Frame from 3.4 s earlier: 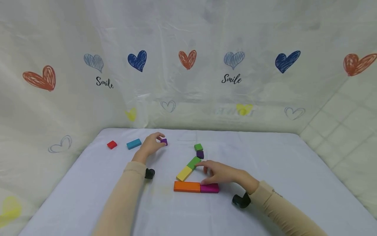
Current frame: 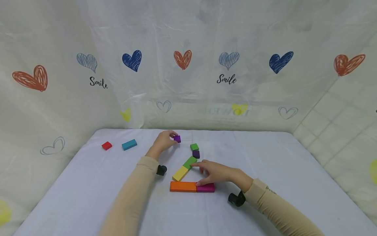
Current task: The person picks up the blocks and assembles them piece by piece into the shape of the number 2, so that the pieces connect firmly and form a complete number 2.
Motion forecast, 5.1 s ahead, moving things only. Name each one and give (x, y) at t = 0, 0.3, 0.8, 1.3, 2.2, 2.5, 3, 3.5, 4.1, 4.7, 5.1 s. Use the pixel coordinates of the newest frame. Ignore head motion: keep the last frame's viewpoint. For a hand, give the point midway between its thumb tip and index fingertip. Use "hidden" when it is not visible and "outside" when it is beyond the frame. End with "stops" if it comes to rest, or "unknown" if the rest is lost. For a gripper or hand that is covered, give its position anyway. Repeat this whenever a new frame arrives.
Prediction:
small bright purple block: (177, 139) (179, 139) (183, 139) (185, 141) stops
left hand: (182, 139) (183, 139) (187, 140) (189, 141) stops

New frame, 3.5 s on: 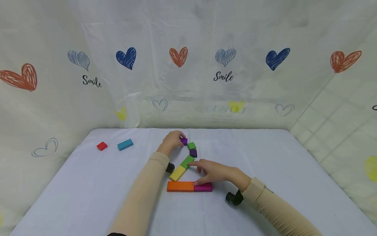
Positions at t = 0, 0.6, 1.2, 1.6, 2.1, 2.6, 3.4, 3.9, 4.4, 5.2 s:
left hand: (189, 142) (189, 142) (189, 141) (188, 141) (186, 138) (180, 136) (159, 134) (143, 135) (137, 135) (132, 140)

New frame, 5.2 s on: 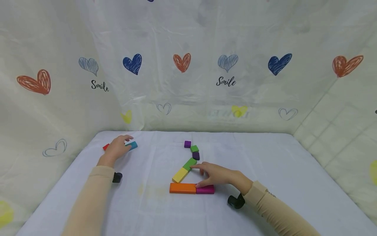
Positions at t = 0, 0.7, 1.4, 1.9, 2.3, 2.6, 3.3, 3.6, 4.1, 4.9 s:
blue rectangular block: (131, 146) (131, 145) (131, 145) (131, 143) (131, 143) (135, 141) (147, 143) (152, 143) (157, 143) (163, 141)
left hand: (136, 142) (135, 145) (135, 145) (135, 143) (135, 143) (139, 141) (152, 142) (157, 143) (162, 142) (168, 141)

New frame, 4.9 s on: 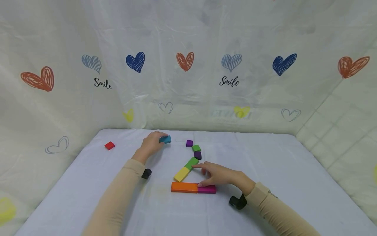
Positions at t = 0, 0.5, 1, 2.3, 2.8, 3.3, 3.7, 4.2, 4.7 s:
blue rectangular block: (165, 140) (170, 141) (172, 140) (177, 143) (179, 143) stops
left hand: (170, 140) (175, 141) (178, 141) (182, 142) (184, 143) stops

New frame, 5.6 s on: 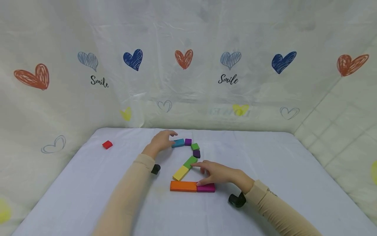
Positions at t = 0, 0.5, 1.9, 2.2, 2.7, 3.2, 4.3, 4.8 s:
small red block: (107, 144) (107, 144) (107, 144) (107, 144) (107, 144) (107, 144) (109, 144) (117, 137)
left hand: (180, 139) (174, 135) (131, 134) (122, 135) (114, 140) (111, 144) (112, 144) (123, 138)

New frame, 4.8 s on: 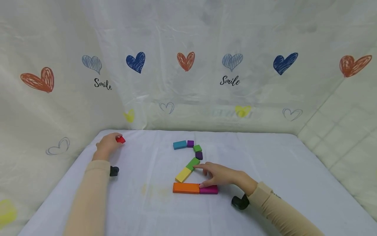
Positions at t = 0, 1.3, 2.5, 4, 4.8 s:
small red block: (120, 139) (136, 137) (151, 138) (166, 144) (169, 148)
left hand: (125, 140) (141, 137) (156, 139) (172, 144) (175, 148)

